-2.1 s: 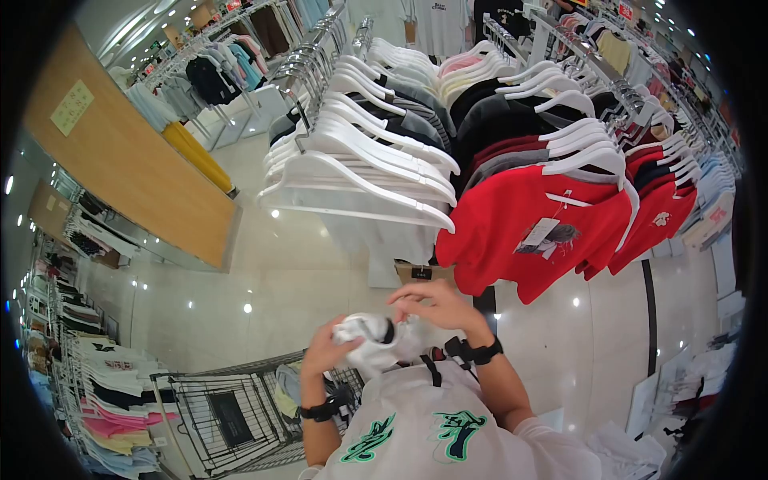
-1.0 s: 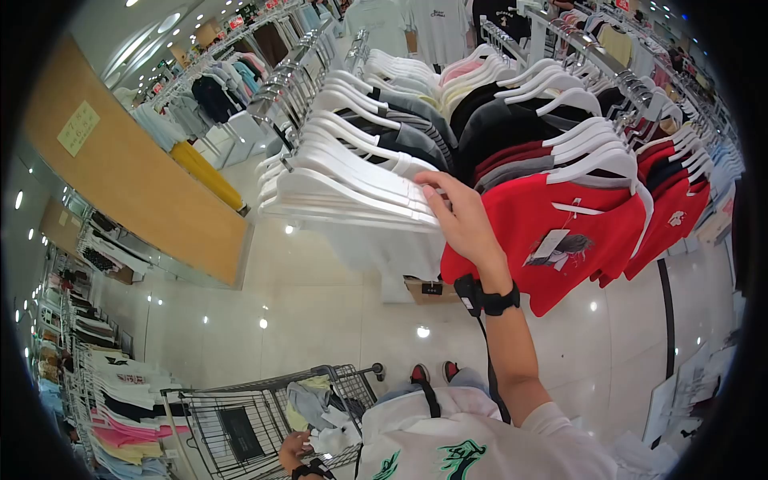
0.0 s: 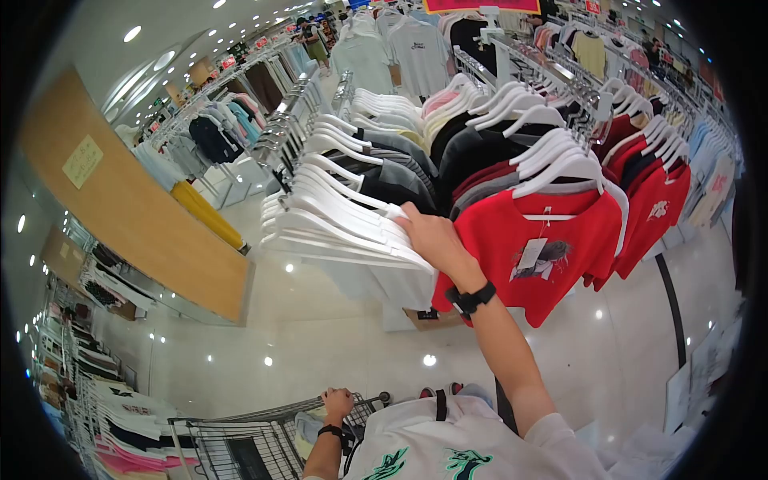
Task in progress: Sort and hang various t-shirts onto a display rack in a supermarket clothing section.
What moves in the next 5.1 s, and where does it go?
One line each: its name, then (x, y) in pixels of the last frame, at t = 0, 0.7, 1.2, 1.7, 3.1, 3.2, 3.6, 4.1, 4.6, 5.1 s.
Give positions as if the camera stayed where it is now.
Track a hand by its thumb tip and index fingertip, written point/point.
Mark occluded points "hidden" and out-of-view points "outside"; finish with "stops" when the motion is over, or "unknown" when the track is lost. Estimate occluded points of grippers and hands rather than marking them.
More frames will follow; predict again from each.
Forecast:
white t-shirt: (402, 282) (382, 310) (418, 366) (399, 355) (284, 436) stops
black t-shirt with white collar: (390, 192) (390, 192) (390, 192) (390, 192) (344, 268) (343, 269) (357, 271) (379, 273) (403, 273) (385, 275)
left hand: (350, 393)/(348, 393) (360, 385)/(357, 384) (395, 369)/(391, 353) (346, 356)/(336, 365) (250, 419)/(241, 420) (282, 409)/(269, 407) (320, 401)/(295, 400) (307, 404)/(282, 403) stops
right hand: (401, 218)/(408, 213) (397, 302)/(399, 302) (397, 338)/(401, 336) (439, 315)/(442, 320) (378, 193)/(385, 195) (378, 197)/(386, 197) (406, 217)/(413, 211) (429, 235)/(431, 230) (449, 250)/(451, 248) (442, 258)/(444, 258)

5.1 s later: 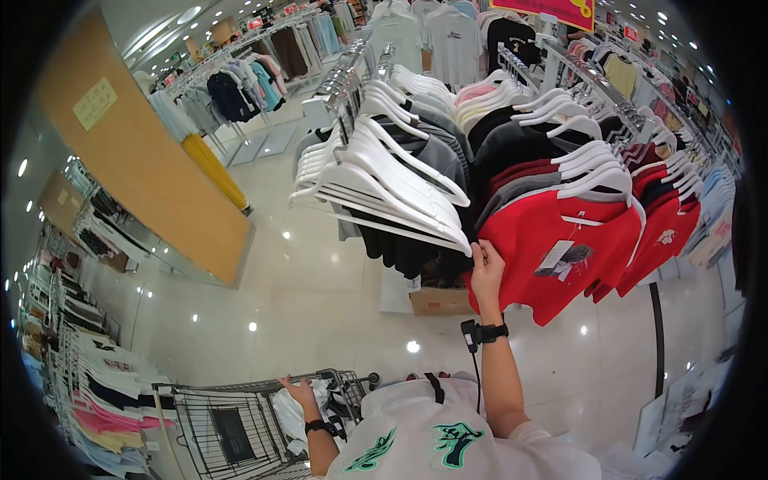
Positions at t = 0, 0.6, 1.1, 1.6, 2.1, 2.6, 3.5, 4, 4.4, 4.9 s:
black t-shirt with white collar: (414, 250) (431, 271) (427, 357) (448, 347) (435, 331) (378, 373) (274, 441) (312, 430) stops
gray t-shirt with black collar: (439, 162) (439, 162) (439, 162) (439, 162) (439, 162) (439, 162) (439, 162) (374, 226) (401, 241) (418, 241)
left hand: (304, 376)/(279, 373) (304, 374)/(277, 371) (331, 347)/(323, 331) (403, 350)/(405, 349) (374, 333)/(378, 329) (377, 394)/(363, 343) (251, 425)/(238, 428) (346, 382)/(321, 376) stops
right hand: (473, 241)/(473, 242) (475, 268)/(472, 265) (415, 332)/(417, 332) (485, 325)/(482, 326) (530, 288)/(523, 291) (362, 366)/(358, 364) (462, 139)/(463, 135) (431, 158)/(434, 150) (449, 169)/(454, 165) (468, 216)/(469, 219)

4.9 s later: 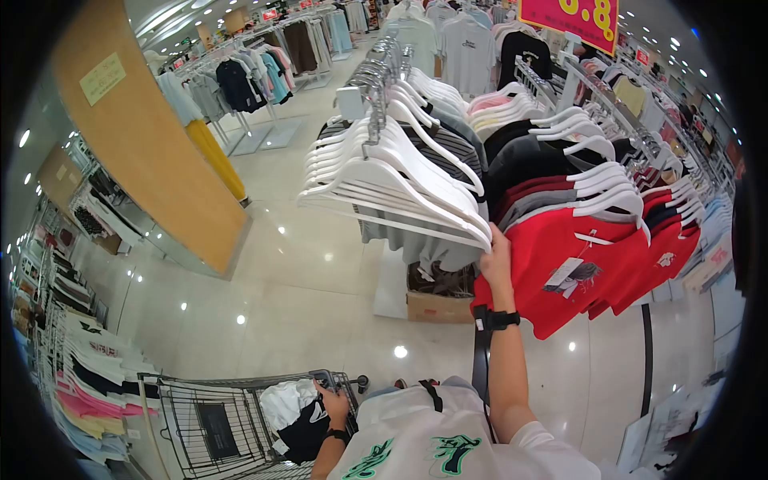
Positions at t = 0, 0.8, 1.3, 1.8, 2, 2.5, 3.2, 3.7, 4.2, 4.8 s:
gray t-shirt with black collar: (432, 248) (435, 340) (485, 325) (458, 334) (455, 331) (423, 327) (391, 342) (242, 349) (261, 404) (276, 412)
gray striped t-shirt: (456, 150) (456, 150) (456, 150) (456, 150) (456, 150) (456, 150) (456, 150) (456, 150) (456, 150) (404, 241)
left hand: (340, 389)/(311, 377) (377, 365)/(363, 342) (443, 383)/(448, 348) (370, 319)/(375, 311) (359, 321)/(360, 317) (350, 352)/(347, 351) (385, 335)/(383, 321) (210, 364)/(206, 356) (245, 425)/(240, 431) (342, 378)/(331, 385)
right hand: (485, 227)/(485, 231) (431, 307)/(450, 314) (499, 287)/(487, 290) (539, 274)/(533, 283) (520, 282)/(520, 289) (484, 285)/(482, 290) (406, 323)/(398, 320) (520, 192)/(514, 188) (455, 141)/(460, 135) (471, 172)/(475, 168)

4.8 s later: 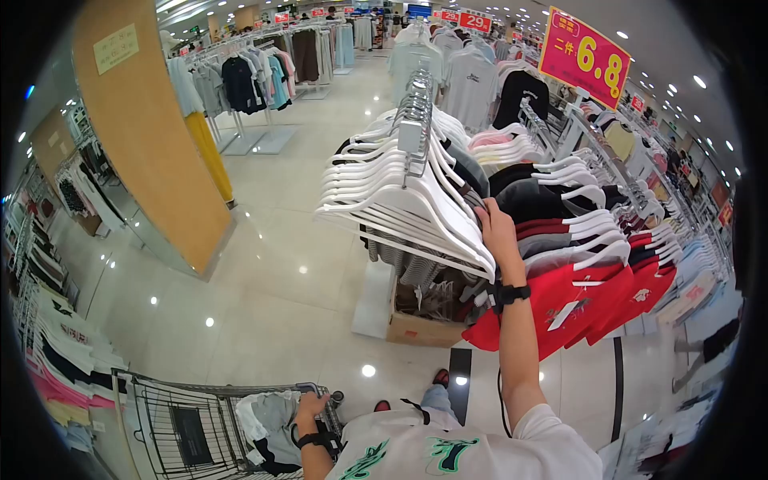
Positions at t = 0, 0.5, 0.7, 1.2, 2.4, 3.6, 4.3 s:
gray striped t-shirt: (414, 264) (424, 270) (425, 272) (419, 282) (385, 330) (255, 401) (294, 442)
left hand: (327, 392)/(315, 398) (322, 390)/(313, 397) (323, 394)/(313, 398) (332, 399)/(318, 406) (313, 319)/(317, 317) (185, 420)/(163, 393) (264, 429)/(254, 425)
right hand: (478, 206)/(482, 203) (490, 234)/(491, 233) (495, 238)/(494, 237) (466, 278)/(465, 277) (462, 308)/(462, 308) (502, 258)/(494, 265) (466, 182)/(469, 174)

